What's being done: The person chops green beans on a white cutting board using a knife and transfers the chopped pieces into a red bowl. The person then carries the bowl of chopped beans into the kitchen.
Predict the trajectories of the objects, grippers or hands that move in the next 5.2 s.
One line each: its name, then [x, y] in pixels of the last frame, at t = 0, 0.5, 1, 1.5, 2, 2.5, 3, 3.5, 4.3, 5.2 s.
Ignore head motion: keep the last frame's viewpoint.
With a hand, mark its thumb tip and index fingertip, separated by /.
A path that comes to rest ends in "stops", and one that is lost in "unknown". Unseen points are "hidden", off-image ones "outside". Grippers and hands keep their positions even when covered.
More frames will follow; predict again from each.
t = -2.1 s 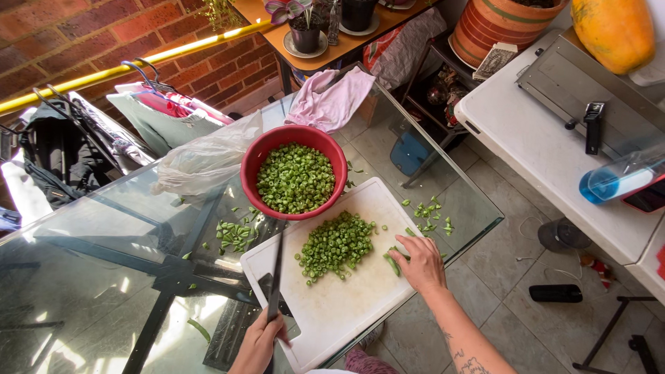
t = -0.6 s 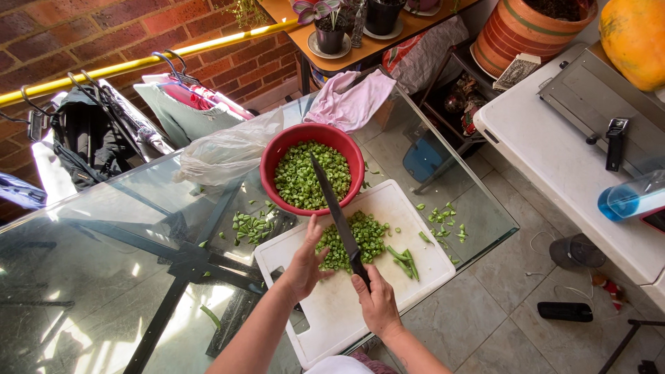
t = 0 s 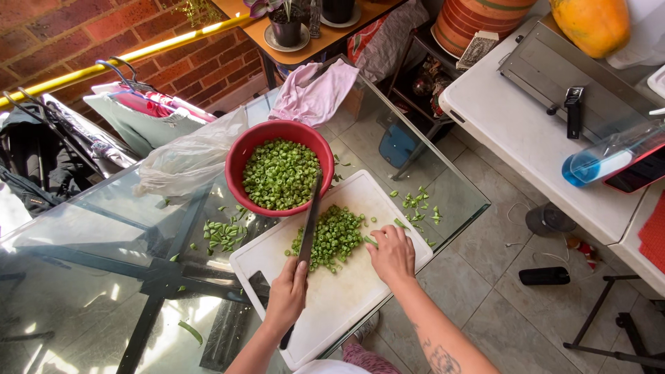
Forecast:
black-handled kitchen knife: [306, 249] [314, 294] [325, 292] [319, 303] [318, 310] [328, 306] [340, 299] [315, 291] [314, 300] [337, 285]
single green bean: [371, 241] [354, 267] [355, 267] [354, 271] [358, 276] [363, 272] [365, 274] [352, 270] stops
left hand: [303, 265]/[306, 270] [297, 320]/[300, 299] [295, 328]/[318, 292] [283, 344]/[308, 305] [283, 352]/[307, 312] [292, 343]/[319, 306] [312, 336]/[331, 300] [292, 324]/[306, 290] [281, 338]/[304, 300] [307, 320]/[329, 286]
right hand: [368, 246]/[374, 236] [358, 271]/[359, 269] [358, 274]/[357, 271] [359, 275]/[361, 274] [360, 279]/[367, 278] [367, 275]/[370, 273] [370, 276]/[374, 274] [355, 275]/[357, 271] [354, 269]/[357, 268] [354, 270]/[362, 271]

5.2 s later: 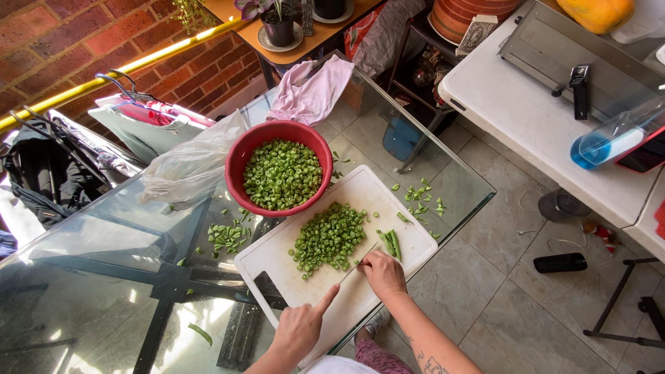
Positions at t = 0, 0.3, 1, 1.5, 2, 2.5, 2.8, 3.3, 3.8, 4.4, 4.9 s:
black-handled kitchen knife: [342, 282] [341, 280] [327, 295] [325, 287] [337, 279] [351, 268] [353, 269] [340, 288] [333, 293] [340, 294] [330, 282]
short green bean piece: [402, 217] [402, 217] [402, 217] [396, 219] [366, 255] [367, 256] [368, 256] [369, 257] [371, 256] hidden hidden
left hand: [314, 318]/[334, 283] [309, 318]/[331, 282] [301, 329]/[315, 299] [307, 323]/[312, 288] [314, 314]/[328, 280] [327, 301]/[344, 269] [327, 303]/[346, 271] [314, 327]/[332, 291] [302, 331]/[323, 294] [310, 331]/[330, 296] [310, 318]/[322, 285]
right hand: [359, 266]/[367, 266] [362, 264]/[365, 263] [410, 221]/[414, 221] [395, 224]/[397, 220] [365, 260]/[371, 259] [366, 260]/[374, 260] [367, 260]/[374, 260] [373, 262]/[374, 259] [373, 260]/[377, 260] [386, 251]/[388, 251] [407, 221]/[421, 225]

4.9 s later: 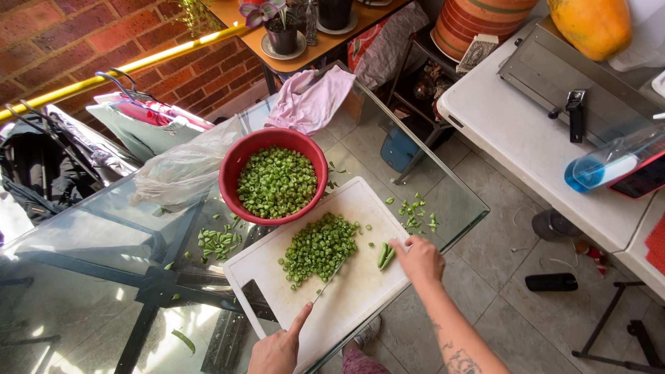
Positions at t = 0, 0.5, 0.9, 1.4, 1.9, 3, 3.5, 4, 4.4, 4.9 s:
small bunch of green beans: [387, 257] [363, 274] [358, 273] [357, 274] [354, 278] [355, 277] [356, 276] [356, 277] [354, 279] [351, 282]
left hand: [292, 336]/[306, 303] [298, 335]/[309, 300] [301, 336]/[308, 302] [305, 341]/[312, 307] [302, 342]/[310, 307] [303, 341]/[311, 306] [302, 342]/[310, 307] [308, 332]/[317, 299] stops
right hand: [394, 241]/[408, 245] [357, 278]/[363, 265] [355, 277]/[367, 259] [351, 277]/[362, 267] [353, 285]/[358, 269] [357, 275]/[364, 271] [356, 277]/[358, 267] [352, 282]/[359, 267] [355, 284]/[358, 277] [352, 290]/[358, 275]

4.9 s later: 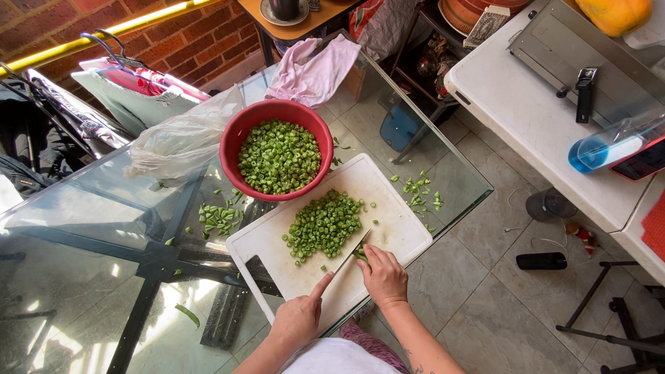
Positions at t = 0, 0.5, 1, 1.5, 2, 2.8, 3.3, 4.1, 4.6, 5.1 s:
black-handled kitchen knife: [336, 270] [333, 266] [337, 265] [323, 281] [341, 263] [330, 276] [321, 273] [337, 258] [329, 271] [351, 245]
left hand: [318, 303]/[327, 272] [317, 300]/[324, 268] [313, 301]/[330, 267] [294, 317]/[313, 282] [310, 299]/[334, 267] [303, 313]/[321, 278] [300, 306]/[311, 274] [313, 292]/[330, 259] [301, 307]/[322, 272] [320, 277]/[345, 248]
right hand: [361, 261]/[366, 247] [360, 251]/[366, 237] [364, 250]/[368, 241] [361, 250]/[366, 244] [364, 250]/[370, 243] [363, 249]/[373, 244] [369, 236]/[375, 230] [367, 234]/[367, 232] [368, 233]/[372, 234] [371, 233]/[373, 232]

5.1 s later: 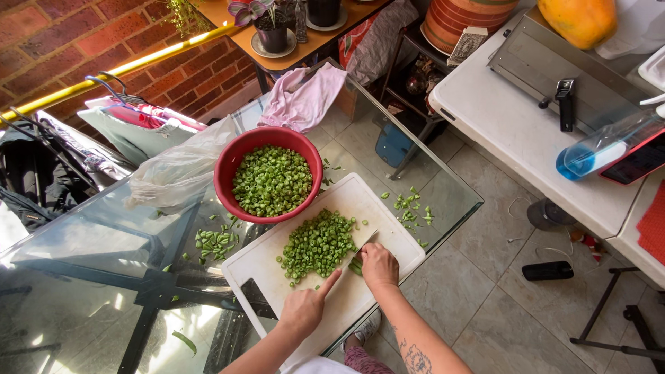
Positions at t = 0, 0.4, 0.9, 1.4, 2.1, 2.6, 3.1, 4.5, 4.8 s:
black-handled kitchen knife: [343, 267] [320, 292] [322, 292] [347, 273] [356, 270] [338, 294] [323, 307] [323, 288] [317, 288]
small bunch of green beans: [355, 267] [355, 267] [355, 268] [356, 269] [359, 270] [360, 268] [358, 268] [370, 261] [374, 263]
left hand: [314, 301]/[337, 270] [298, 325]/[312, 293] [300, 330]/[311, 296] [315, 309]/[339, 277] [325, 305]/[347, 271] [306, 334]/[329, 296] [293, 347]/[314, 309] [303, 320]/[314, 289] [300, 322]/[307, 290]
right hand: [363, 254]/[365, 252] [408, 228]/[409, 225] [357, 278]/[360, 266] [361, 274]/[362, 270] [362, 274]/[362, 269] [362, 273]/[366, 272] [360, 274]/[368, 274] [367, 266]/[370, 259] [373, 243]/[375, 241]

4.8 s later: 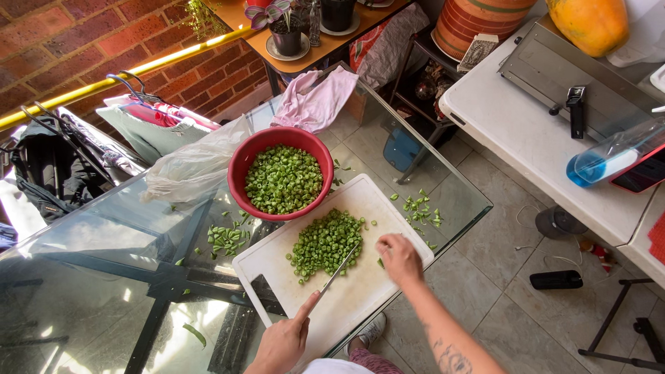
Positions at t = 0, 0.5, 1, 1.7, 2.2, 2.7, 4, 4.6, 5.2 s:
black-handled kitchen knife: [323, 289] [325, 301] [356, 290] [351, 304] [326, 298] [278, 322] [218, 296] stops
heap of chopped green beans: [326, 244] [326, 244] [326, 244] [326, 244] [326, 244] [326, 244] [339, 240] [345, 221] [265, 170]
left hand: [306, 322]/[313, 291] [309, 336]/[316, 303] [330, 331]/[348, 293] [332, 343]/[344, 304] [312, 335]/[318, 303] [269, 347]/[267, 330] [335, 228]/[336, 216] [338, 205]/[340, 200] [234, 155]/[226, 149]
right hand: [380, 246]/[381, 243] [391, 256]/[396, 251] [381, 272]/[385, 274] [384, 267]/[388, 272] [419, 228]/[421, 221] [353, 268]/[352, 253] [341, 232]/[342, 223] [355, 210]/[348, 204] [276, 148]/[272, 142]

